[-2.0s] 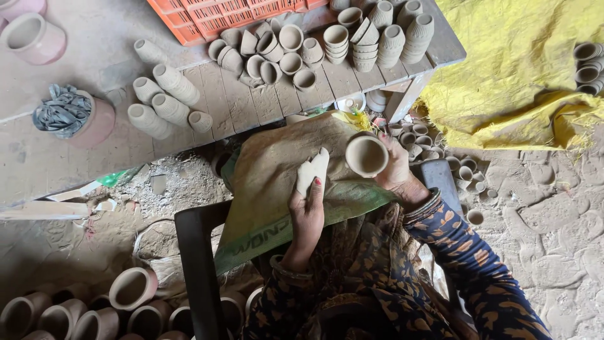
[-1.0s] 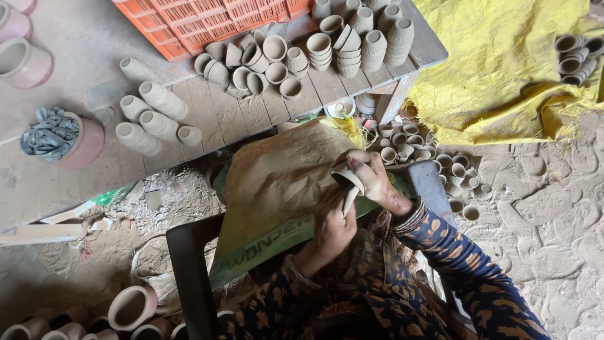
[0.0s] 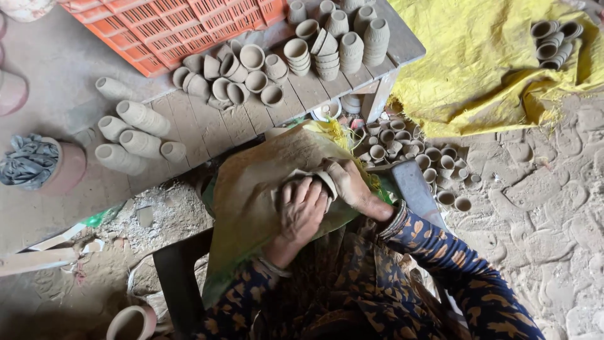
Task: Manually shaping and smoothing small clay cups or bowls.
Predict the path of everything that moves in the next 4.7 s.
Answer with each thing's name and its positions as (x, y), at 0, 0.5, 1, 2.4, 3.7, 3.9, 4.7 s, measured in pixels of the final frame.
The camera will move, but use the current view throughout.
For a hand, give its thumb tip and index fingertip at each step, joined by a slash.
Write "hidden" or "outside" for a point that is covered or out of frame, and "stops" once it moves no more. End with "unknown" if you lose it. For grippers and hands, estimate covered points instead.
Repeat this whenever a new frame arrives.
small clay cup: (327, 179) (325, 182) (328, 183) (344, 173) (321, 185) (329, 185) (320, 187)
pale piece of sandpaper: (311, 179) (306, 180) (321, 194) (284, 202) (318, 190) (324, 198) (320, 193)
left hand: (327, 198)/(323, 187) (326, 200)/(319, 192) (328, 201)/(329, 199) (284, 196)/(280, 182) (323, 199)/(322, 194) (334, 199)/(335, 189) (322, 201)/(323, 196)
right hand: (331, 161)/(319, 165) (326, 169)/(317, 170) (330, 168)/(314, 176) (351, 144)/(334, 152) (324, 164)/(319, 183) (326, 183)/(313, 169) (315, 186)/(306, 179)

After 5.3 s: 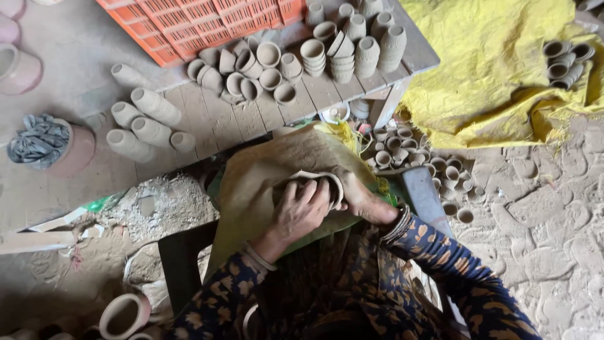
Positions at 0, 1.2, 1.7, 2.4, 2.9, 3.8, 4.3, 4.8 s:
small clay cup: (330, 187) (334, 187) (327, 190) (338, 186) (363, 162) (340, 174) hidden hidden
pale piece of sandpaper: (308, 178) (328, 193) (317, 201) (331, 203) (295, 196) (381, 205) (354, 189) (363, 225)
left hand: (327, 202)/(325, 189) (336, 202)/(334, 201) (327, 198)/(330, 191) (339, 201)/(340, 192) (299, 199)/(293, 184) (381, 197)/(377, 167) (358, 195)/(350, 160) (369, 224)/(374, 194)
right hand: (332, 171)/(316, 180) (332, 174)/(324, 174) (325, 174)/(325, 192) (337, 168)/(330, 176) (374, 138)/(346, 153) (350, 156)/(337, 152) (348, 155)/(335, 159) (350, 230)/(344, 199)

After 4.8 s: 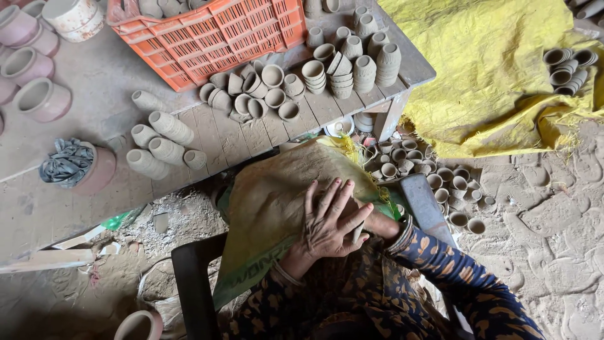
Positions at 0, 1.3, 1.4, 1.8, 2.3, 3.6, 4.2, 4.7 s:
small clay cup: hidden (333, 206) (332, 208) (326, 215) (344, 212) (339, 211) (373, 134) (322, 178)
pale piece of sandpaper: (358, 231) (309, 186) (312, 194) (320, 224) (325, 209) (315, 185) (257, 195) (280, 183)
left hand: (364, 231)/(366, 201) (318, 187)/(311, 162) (364, 228)/(355, 196) (311, 185)/(321, 171) (331, 199)/(334, 180) (324, 185)/(328, 178) (252, 194)/(258, 176) (257, 186)/(256, 165)
right hand: (351, 239)/(344, 208) (321, 212)/(319, 199) (322, 210)/(321, 201) (324, 210)/(326, 199) (327, 204)/(326, 206) (324, 201)/(325, 203) (360, 149)/(361, 133) (336, 174)/(339, 150)

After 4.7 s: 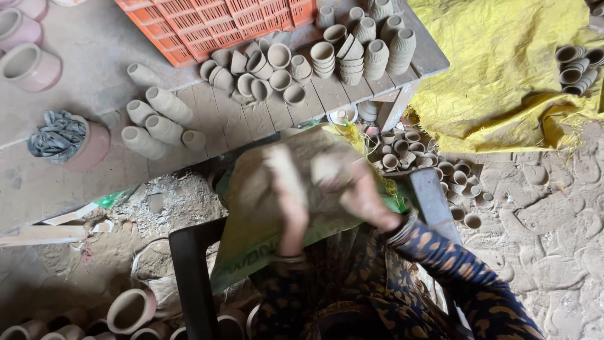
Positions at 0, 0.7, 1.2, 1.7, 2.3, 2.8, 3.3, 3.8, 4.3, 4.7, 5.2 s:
small clay cup: (329, 169) (327, 177) (335, 168) (346, 168) (348, 169) (349, 164) (348, 170) (345, 195) (342, 196) (340, 196) hidden
pale piece of sandpaper: (285, 173) (297, 175) (303, 182) (315, 177) (371, 204) (373, 198) (332, 178) (338, 207) (367, 218) (319, 177) hidden
left hand: (261, 174)/(261, 153) (305, 175)/(302, 156) (291, 180)/(294, 166) (321, 188)/(309, 164) (376, 204)/(364, 170) (372, 198)/(362, 164) (334, 186)/(328, 154) (343, 203)/(332, 170) (370, 214)/(360, 180) (327, 174)/(327, 155) (359, 204)/(360, 183)
right hand: (344, 166)/(348, 141) (333, 176)/(333, 154) (338, 169)/(331, 156) (362, 146)/(345, 157) (355, 158)/(343, 163) (358, 165)/(356, 150) (363, 148)/(344, 161) (332, 203)/(325, 192) (338, 216)/(320, 205) (329, 189)/(331, 187) (291, 205)/(305, 208)

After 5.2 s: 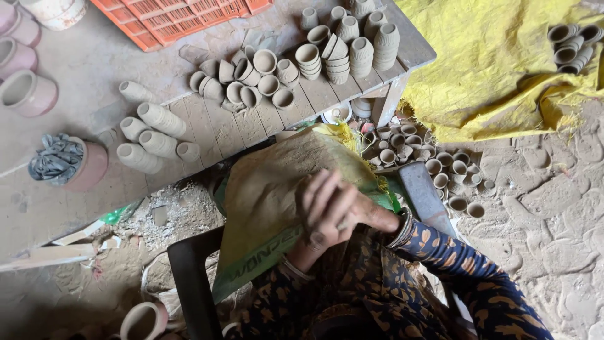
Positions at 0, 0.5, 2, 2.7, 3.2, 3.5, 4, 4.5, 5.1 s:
small clay cup: hidden hidden (323, 207) (315, 185) (310, 202) stops
pale piece of sandpaper: hidden hidden (313, 181) (298, 170) (297, 175) stops
left hand: (345, 204)/(344, 184) (368, 207)/(363, 181) (302, 173)/(311, 160) (280, 173)/(281, 152) (282, 182)/(291, 159) (283, 184)/(292, 162) stops
right hand: (282, 208)/(298, 210) (320, 192)/(314, 182) (317, 202)/(316, 193) (312, 199)/(312, 170) (308, 220)/(300, 188) (309, 224)/(299, 190) stops

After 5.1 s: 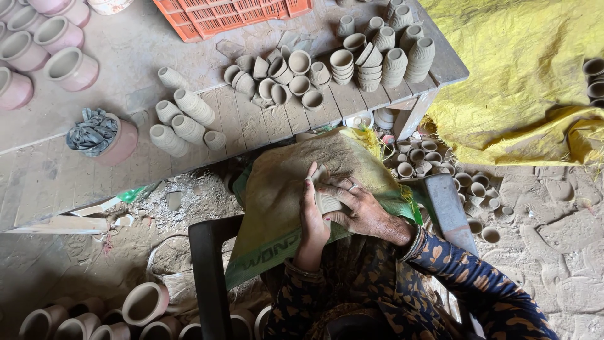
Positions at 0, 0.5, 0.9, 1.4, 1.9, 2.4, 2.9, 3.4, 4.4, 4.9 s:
small clay cup: (330, 202) (330, 202) (329, 202) (329, 202) (329, 203) (328, 202) (340, 203) (347, 205) stops
pale piece of sandpaper: (318, 177) (319, 176) (319, 177) (319, 176) (318, 177) (320, 181) (338, 226) (325, 189) (346, 211) (344, 211)
left hand: (306, 181)/(315, 163) (305, 181)/(315, 164) (306, 181)/(316, 164) (305, 180)/(317, 163) (306, 180)/(317, 164) (307, 182)/(321, 167) (321, 186)/(333, 173) (330, 194)/(321, 171) (358, 206)/(338, 174) (353, 206)/(336, 174)
right hand: (328, 222)/(323, 188) (327, 223)/(319, 188) (327, 223)/(320, 189) (327, 223)/(320, 188) (327, 224)/(320, 189) (327, 221)/(321, 192) (333, 216)/(337, 187) (340, 210)/(337, 192) (338, 207)/(331, 193) (343, 195)/(332, 197)

